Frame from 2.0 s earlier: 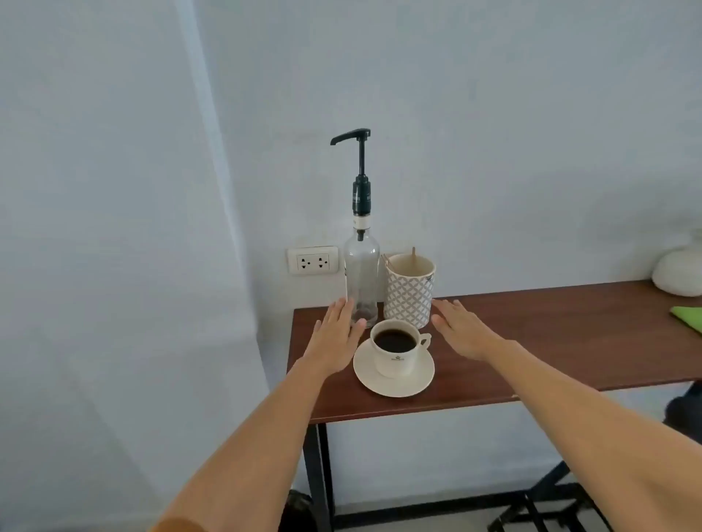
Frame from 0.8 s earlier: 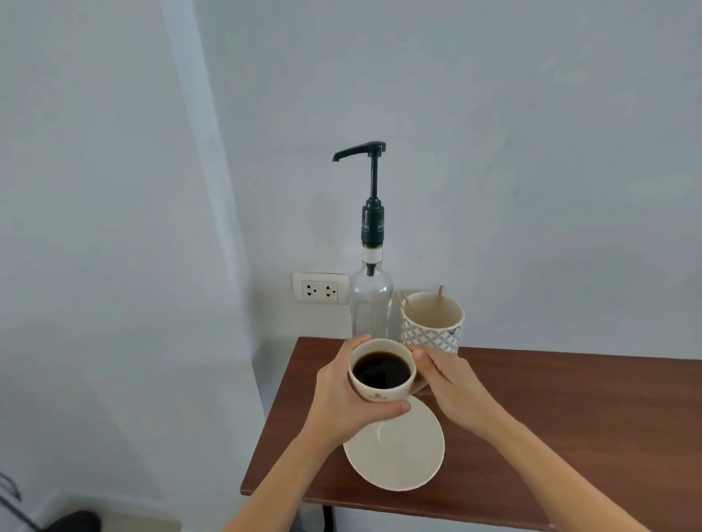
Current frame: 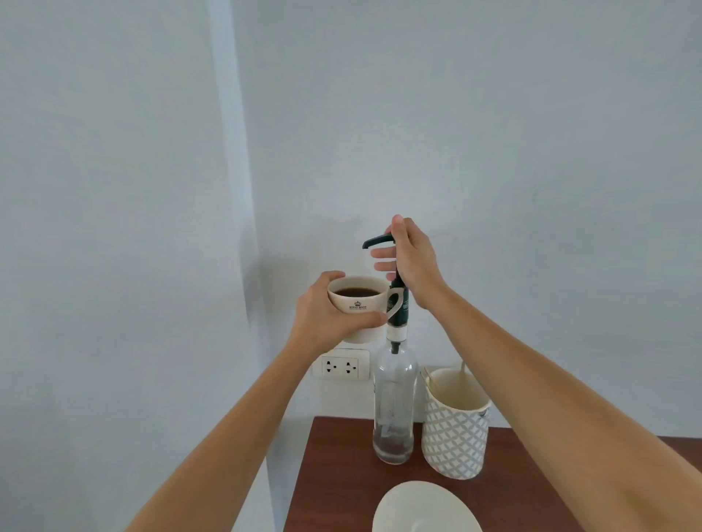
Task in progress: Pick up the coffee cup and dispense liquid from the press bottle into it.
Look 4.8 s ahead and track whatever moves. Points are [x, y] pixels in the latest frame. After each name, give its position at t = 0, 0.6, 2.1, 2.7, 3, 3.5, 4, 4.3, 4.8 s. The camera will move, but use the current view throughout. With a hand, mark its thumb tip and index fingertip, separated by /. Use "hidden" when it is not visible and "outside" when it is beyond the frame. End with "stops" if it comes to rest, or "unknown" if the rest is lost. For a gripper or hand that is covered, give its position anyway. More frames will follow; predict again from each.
white coffee cup: [359, 307] [358, 292] [359, 293] [360, 286] [359, 287] [360, 289] [360, 290] [358, 291] [361, 297]
left hand: [385, 316]/[349, 273] [383, 297]/[348, 261] [384, 296]/[347, 261] [385, 289]/[349, 255] [385, 291]/[350, 257] [384, 291]/[350, 259] [385, 294]/[349, 261] [385, 296]/[348, 261] [390, 304]/[353, 265]
right hand: [397, 215]/[386, 239] [396, 228]/[389, 242] [399, 238]/[387, 249] [398, 234]/[389, 245] [399, 235]/[388, 245] [400, 236]/[389, 247] [401, 241]/[389, 252] [401, 241]/[389, 252] [410, 247]/[416, 243]

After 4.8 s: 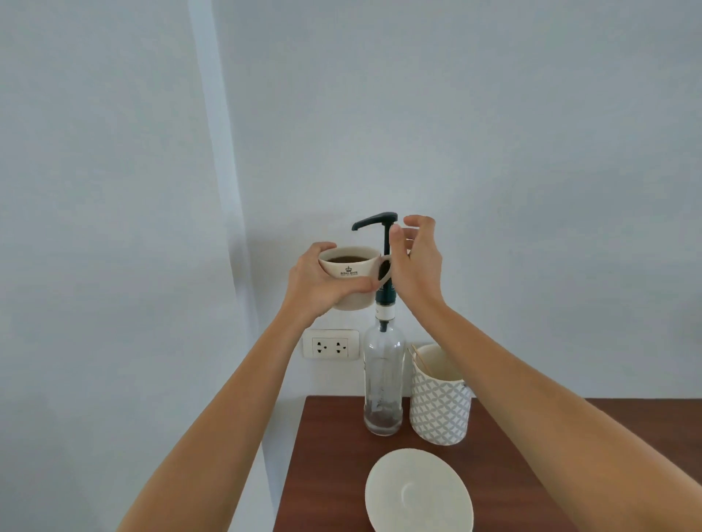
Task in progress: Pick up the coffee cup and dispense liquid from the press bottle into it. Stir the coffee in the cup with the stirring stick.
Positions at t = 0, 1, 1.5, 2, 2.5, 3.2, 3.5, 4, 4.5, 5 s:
white coffee cup: [350, 276] [419, 460] [421, 461] [422, 477] stops
wooden stirring stick: hidden hidden hidden hidden [456, 367] [440, 440] [433, 455] [428, 454] [422, 442] [429, 430]
left hand: [378, 283]/[341, 246] [455, 507]/[415, 430] [454, 506]/[420, 426] [454, 511]/[416, 436] [451, 510]/[412, 435] [448, 513]/[408, 435] stops
right hand: [396, 227]/[402, 224] [451, 440]/[429, 439] [452, 445]/[431, 440] [406, 363]/[412, 358] [480, 336]/[475, 344] [438, 423]/[437, 434] [433, 438]/[429, 451] [428, 435]/[424, 445] [422, 423]/[419, 437] [424, 413]/[426, 430]

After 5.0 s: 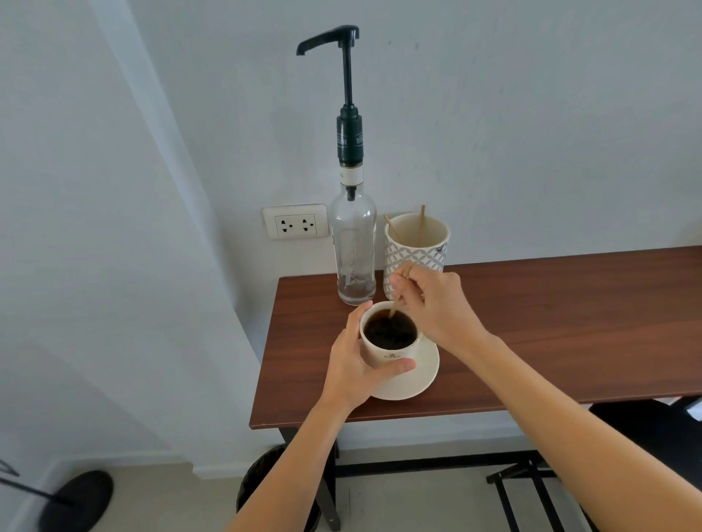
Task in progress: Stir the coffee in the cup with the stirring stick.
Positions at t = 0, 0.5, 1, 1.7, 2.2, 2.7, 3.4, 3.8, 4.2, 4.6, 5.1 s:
wooden stirring stick: [399, 292] [412, 292] [416, 301] [412, 294] [420, 301] [408, 297] [408, 297] [392, 295] [392, 297] [396, 294] [420, 292]
right hand: [395, 277]/[396, 292] [406, 275]/[415, 294] [410, 280]/[417, 298] [408, 274]/[414, 294] [414, 279]/[418, 297] [408, 279]/[408, 296] [408, 278]/[409, 296] [388, 276]/[389, 289] [391, 279]/[392, 293] [394, 276]/[395, 291] [417, 270]/[419, 287]

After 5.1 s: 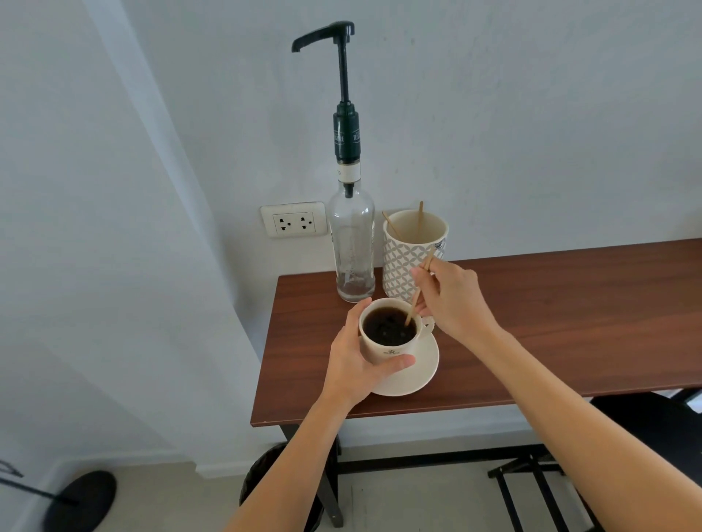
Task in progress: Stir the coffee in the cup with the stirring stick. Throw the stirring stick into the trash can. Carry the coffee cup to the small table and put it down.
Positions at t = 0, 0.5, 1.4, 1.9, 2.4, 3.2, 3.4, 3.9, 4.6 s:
wooden stirring stick: [419, 289] [403, 298] [433, 286] [439, 283] [452, 270] [193, 415] hidden hidden hidden
left hand: [413, 358]/[382, 300] [415, 357]/[380, 298] [414, 357]/[382, 301] [414, 358]/[384, 301] [353, 313]/[323, 281] [171, 341]/[157, 313] [173, 344]/[158, 312] [213, 313]/[196, 282] [407, 364]/[380, 306]
right hand: [415, 266]/[417, 283] [404, 276]/[404, 293] [441, 257]/[436, 270] [452, 258]/[443, 269] [484, 249]/[464, 264] [197, 396]/[201, 405] [201, 395]/[208, 399] [272, 316]/[273, 319] [427, 312]/[416, 325]

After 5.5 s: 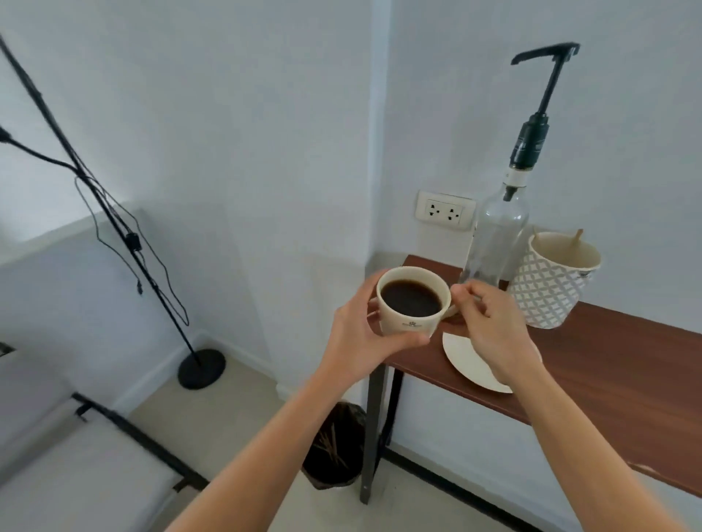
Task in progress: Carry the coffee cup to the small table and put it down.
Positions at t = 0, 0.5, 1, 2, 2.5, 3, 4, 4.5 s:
white coffee cup: [411, 304] [352, 329] [453, 320] [490, 333] [491, 337] [488, 360] [390, 372] outside
white saucer: [485, 353] [485, 353] [485, 353] [485, 353] [489, 358] [487, 382] [397, 393] outside
left hand: [426, 338]/[400, 276] [365, 372]/[334, 303] [471, 357]/[447, 291] [501, 363]/[486, 305] [484, 382]/[461, 319] [479, 403]/[464, 341] [377, 429]/[354, 365] outside
right hand: [455, 284]/[443, 300] [397, 311]/[385, 329] [506, 309]/[493, 319] [535, 332]/[523, 340] [526, 376]/[535, 367] [529, 408]/[536, 398] [426, 417]/[433, 368] outside/[103, 493]

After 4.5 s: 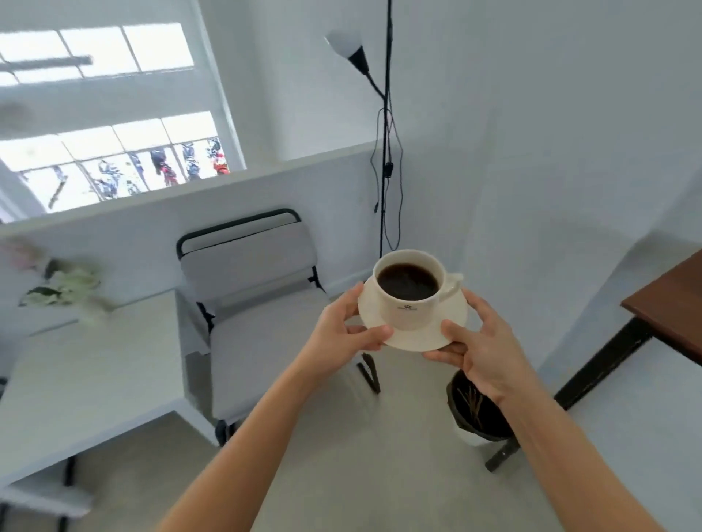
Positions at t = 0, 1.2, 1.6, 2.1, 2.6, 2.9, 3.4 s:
white coffee cup: [408, 287] outside outside [42, 360] [82, 392] [84, 396] [88, 398]
white saucer: [412, 308] outside outside [43, 364] [82, 393] [84, 395] [88, 396]
left hand: [392, 332]/[386, 288] outside outside [24, 382]/[19, 360] [68, 410]/[63, 385] [72, 412]/[63, 386] [75, 415]/[70, 392]
right hand: [440, 329]/[448, 292] outside/[5, 289] outside [51, 367]/[69, 346] [91, 396]/[108, 378] [98, 400]/[113, 381] [96, 401]/[113, 381]

